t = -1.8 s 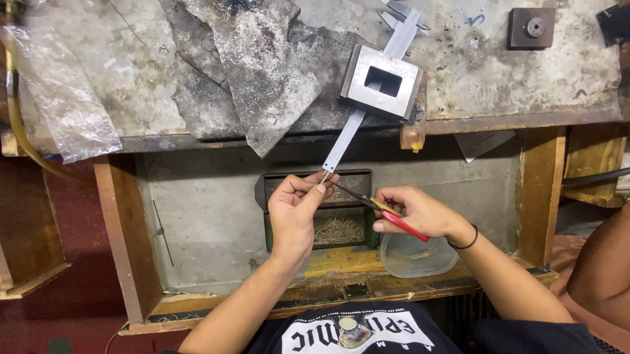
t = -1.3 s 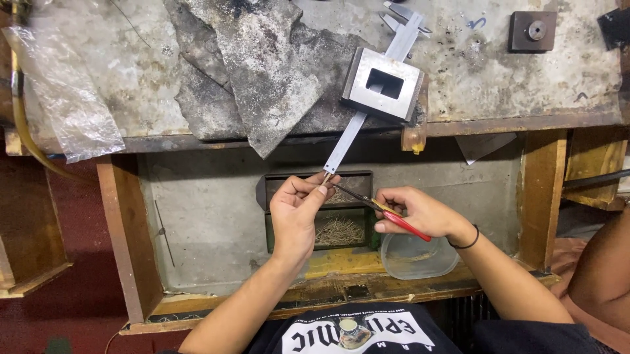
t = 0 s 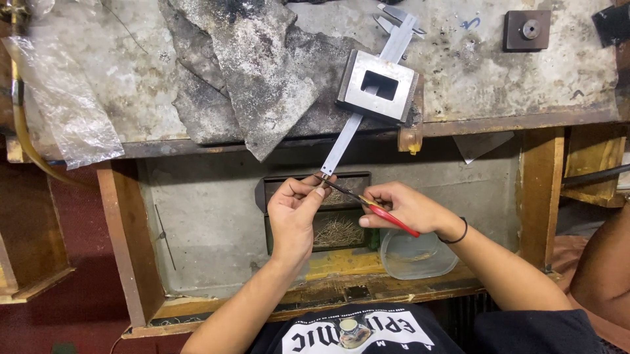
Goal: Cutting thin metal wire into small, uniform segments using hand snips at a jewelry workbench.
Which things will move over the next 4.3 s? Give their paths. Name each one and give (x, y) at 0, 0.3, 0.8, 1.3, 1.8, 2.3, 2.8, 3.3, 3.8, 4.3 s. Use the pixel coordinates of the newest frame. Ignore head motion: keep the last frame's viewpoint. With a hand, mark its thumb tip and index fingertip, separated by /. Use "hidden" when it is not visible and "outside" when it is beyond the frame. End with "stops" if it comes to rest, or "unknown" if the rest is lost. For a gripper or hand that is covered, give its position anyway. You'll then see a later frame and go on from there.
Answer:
red and yellow hand snips: (372, 206) (370, 214) (365, 230) (368, 223) (389, 205) (421, 190) (427, 186) (433, 187) (416, 176) (436, 176)
small bunch of thin wires: (323, 184) (323, 193) (323, 210) (317, 206) (322, 229) hidden hidden hidden hidden hidden
left hand: (323, 189)/(316, 193) (325, 199)/(316, 202) (321, 215)/(312, 219) (315, 213)/(310, 218) (321, 233)/(318, 231) (327, 243)/(332, 229) (337, 244)/(346, 224) (352, 250)/(358, 237) (417, 261)/(420, 264) (419, 255)/(420, 255)
right hand: (359, 224)/(372, 218) (360, 231)/(374, 228) (363, 246)/(377, 242) (362, 235)/(377, 233) (390, 223)/(406, 219) (428, 205)/(433, 189) (423, 204)/(436, 189) (427, 203)/(440, 191) (428, 193)/(435, 181) (446, 194)/(455, 182)

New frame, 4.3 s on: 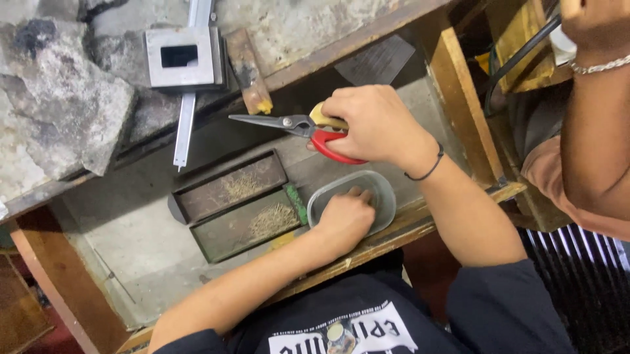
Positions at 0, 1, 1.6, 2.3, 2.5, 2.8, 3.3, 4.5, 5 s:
red and yellow hand snips: (309, 126) (316, 114) (318, 116) (323, 110) (323, 109) (323, 108) (322, 106) (259, 232) (256, 239)
small bunch of thin wires: hidden hidden (367, 220) (369, 215) (367, 216) (369, 215) (368, 211) (227, 204) (233, 206)
left hand: (362, 216)/(364, 215) (352, 220)/(350, 222) (360, 223)/(355, 221) (358, 219)/(353, 218) (353, 217)/(351, 218) (360, 215)/(363, 214) (363, 214)/(370, 205) (226, 204)/(231, 193) (235, 206)/(239, 191)
right hand: (329, 141)/(333, 125) (327, 130)/(343, 115) (335, 133)/(340, 116) (337, 129)/(344, 112) (339, 128)/(349, 111) (330, 123)/(360, 113) (317, 127)/(359, 113) (233, 229)/(244, 218) (228, 224)/(240, 219)

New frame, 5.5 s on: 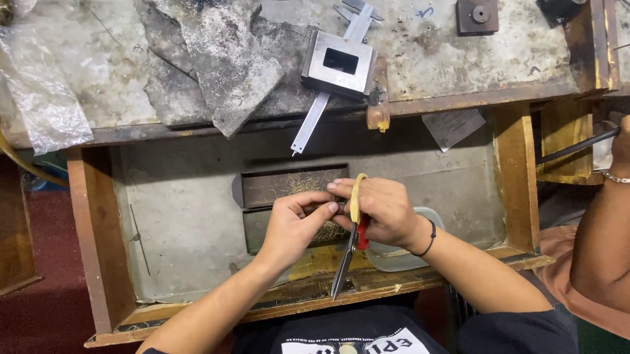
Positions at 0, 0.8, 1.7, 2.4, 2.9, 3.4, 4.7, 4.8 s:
red and yellow hand snips: (353, 232) (353, 231) (356, 232) (356, 225) (364, 204) (372, 182) (376, 176) (376, 177)
left hand: (337, 203)/(341, 193) (338, 205)/(339, 198) (332, 205)/(333, 194) (333, 204)/(333, 196) (330, 201)/(329, 200) (335, 207)/(335, 206) (341, 198)/(340, 193) (341, 197)/(341, 193)
right hand: (330, 214)/(346, 212) (333, 206)/(346, 212) (333, 212)/(348, 210) (333, 209)/(349, 208) (336, 209)/(352, 197) (336, 199)/(351, 189) (342, 190)/(357, 183) (344, 189)/(358, 183)

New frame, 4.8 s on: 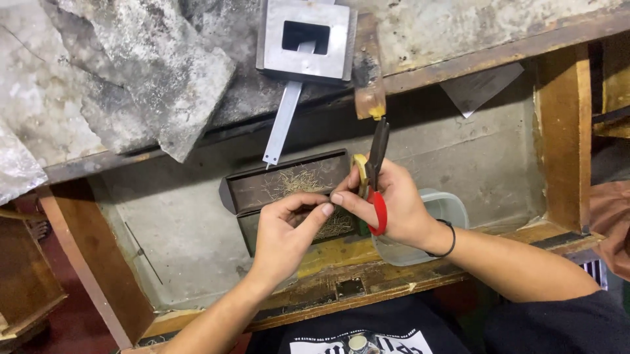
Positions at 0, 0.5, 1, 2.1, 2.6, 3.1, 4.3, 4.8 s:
red and yellow hand snips: (371, 179) (369, 180) (374, 170) (368, 169) (369, 193) (378, 203) (365, 178) (406, 178)
small bunch of thin wires: (331, 201) (331, 206) (340, 197) (334, 189) (343, 214) (345, 225) (322, 205) (326, 202)
left hand: (330, 207)/(332, 199) (328, 207)/(333, 203) (342, 202)/(340, 193) (339, 195)/(337, 188) (346, 220)/(347, 218) (342, 228)/(342, 228) (327, 210)/(328, 209) (329, 210)/(327, 211)
right hand: (333, 198)/(350, 188) (333, 203)/(347, 189) (339, 195)/(353, 180) (339, 188)/(354, 178) (342, 213)/(360, 204) (351, 220)/(368, 214) (323, 197)/(341, 187) (398, 198)/(419, 178)

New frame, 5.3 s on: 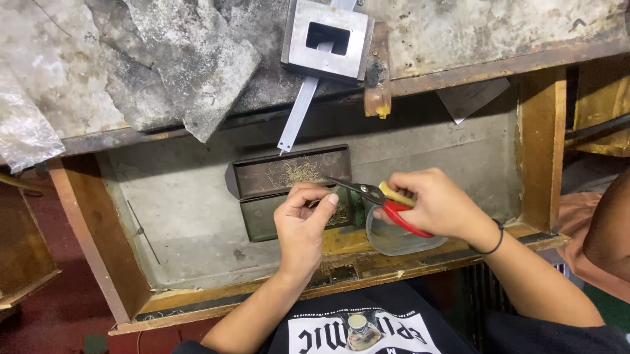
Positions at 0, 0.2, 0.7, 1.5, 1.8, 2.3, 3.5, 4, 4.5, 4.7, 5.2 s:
red and yellow hand snips: (382, 198) (388, 190) (381, 197) (381, 196) (379, 196) (378, 195) (388, 182) (386, 181) (385, 184) (380, 190) (336, 167)
small bunch of thin wires: (335, 191) (336, 190) (334, 194) (330, 195) (330, 196) (328, 195) (331, 194) (329, 193) (330, 193) (327, 193) (308, 202)
left hand: (335, 197)/(333, 195) (335, 197)/(332, 195) (334, 199)/(332, 197) (333, 200)/(331, 198) (332, 199)/(330, 197) (330, 200)/(328, 198) (329, 199)/(328, 197) (329, 199)/(328, 197) (330, 199)/(328, 199) (328, 201)/(328, 201) (313, 206)/(312, 207)
right hand: (383, 211)/(396, 200) (382, 213)/(393, 199) (380, 216)/(392, 203) (388, 217)/(393, 197) (388, 212)/(393, 196) (392, 210)/(390, 196) (387, 208)/(390, 198) (385, 208)/(392, 194) (393, 208)/(392, 195) (385, 207)/(390, 197) (311, 202)/(323, 186)

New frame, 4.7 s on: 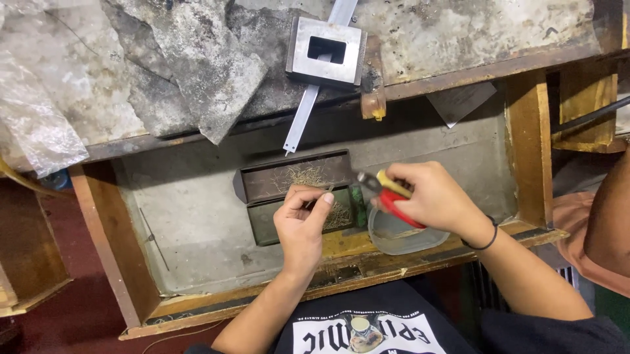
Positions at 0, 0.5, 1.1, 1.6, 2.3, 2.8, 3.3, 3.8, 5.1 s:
red and yellow hand snips: (380, 188) (337, 164) (328, 154) (321, 149) (374, 140) (378, 152) (376, 153) (377, 160) (351, 181)
small bunch of thin wires: (330, 191) (313, 198) (301, 192) (295, 186) (292, 170) (290, 161) stops
left hand: (331, 198)/(331, 199) (317, 202)/(316, 203) (303, 198)/(302, 200) (298, 191)/(299, 198) (292, 178)/(290, 182) (290, 168)/(286, 175) stops
right hand: (385, 203)/(389, 194) (315, 197)/(326, 182) (303, 184)/(314, 170) (297, 179)/(307, 166) (345, 164)/(356, 155) (357, 171)/(366, 162) (357, 172)/(366, 163) (367, 178)/(375, 166) (347, 202)/(360, 192)

